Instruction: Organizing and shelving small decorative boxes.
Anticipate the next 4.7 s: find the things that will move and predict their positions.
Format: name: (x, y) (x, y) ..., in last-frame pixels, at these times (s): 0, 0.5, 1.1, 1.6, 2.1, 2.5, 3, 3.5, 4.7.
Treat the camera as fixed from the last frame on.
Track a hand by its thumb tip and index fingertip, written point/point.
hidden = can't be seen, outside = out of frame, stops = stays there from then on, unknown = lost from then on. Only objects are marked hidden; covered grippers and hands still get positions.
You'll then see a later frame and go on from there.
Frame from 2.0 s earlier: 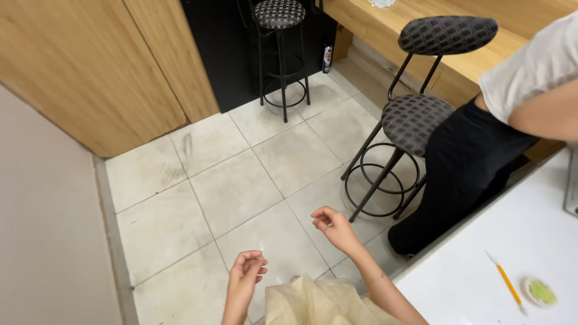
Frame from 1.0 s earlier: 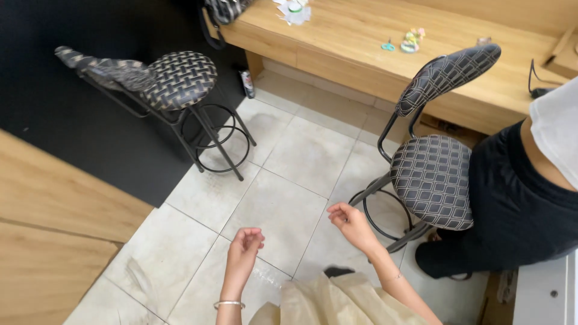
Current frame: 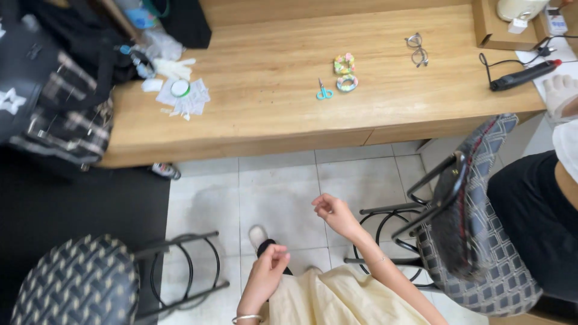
small teal-handled scissors: (323, 91) (323, 91) (323, 91) (325, 92) (316, 97) outside outside outside (362, 315)
left hand: (287, 254)/(284, 250) (227, 144)/(232, 142) (248, 111)/(251, 111) (272, 84)/(275, 85) (288, 82)/(289, 83) (301, 78)/(302, 79) (289, 83)/(288, 86) (275, 90)/(274, 92) (337, 284)/(341, 289)
right hand: (319, 210)/(314, 205) (318, 136)/(317, 132) (321, 103)/(331, 102) (321, 102)/(329, 100) (316, 103)/(325, 102) outside outside outside (350, 324)/(354, 315)

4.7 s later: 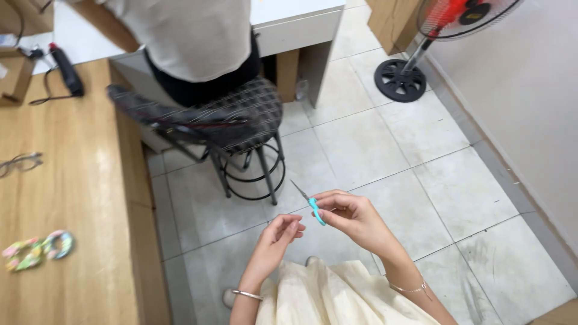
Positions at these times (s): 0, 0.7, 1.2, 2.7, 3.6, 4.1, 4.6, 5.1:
small teal-handled scissors: (312, 204) (388, 106) (373, 11) outside hidden hidden hidden hidden
left hand: (296, 224)/(298, 219) (389, 112)/(390, 113) (373, 14)/(373, 16) outside outside outside (426, 1)/(422, 5) (425, 64)/(419, 69)
right hand: (321, 212)/(314, 209) (393, 112)/(392, 109) (401, 10)/(397, 8) outside outside outside outside (408, 46)/(404, 55)

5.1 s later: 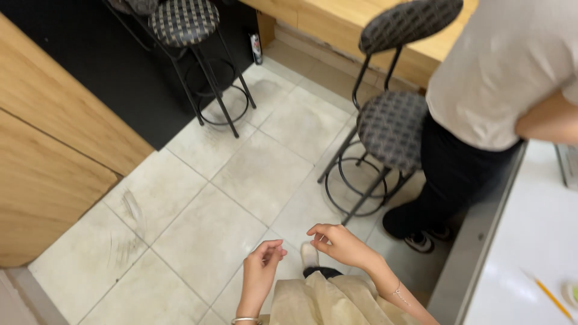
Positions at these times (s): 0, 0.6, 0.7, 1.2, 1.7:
left hand: (278, 246)/(282, 240) (245, 115)/(248, 115) (239, 91)/(242, 91) (253, 22)/(256, 22) outside
right hand: (313, 241)/(310, 233) (289, 111)/(289, 107) (283, 96)/(284, 93) (285, 50)/(289, 52) outside

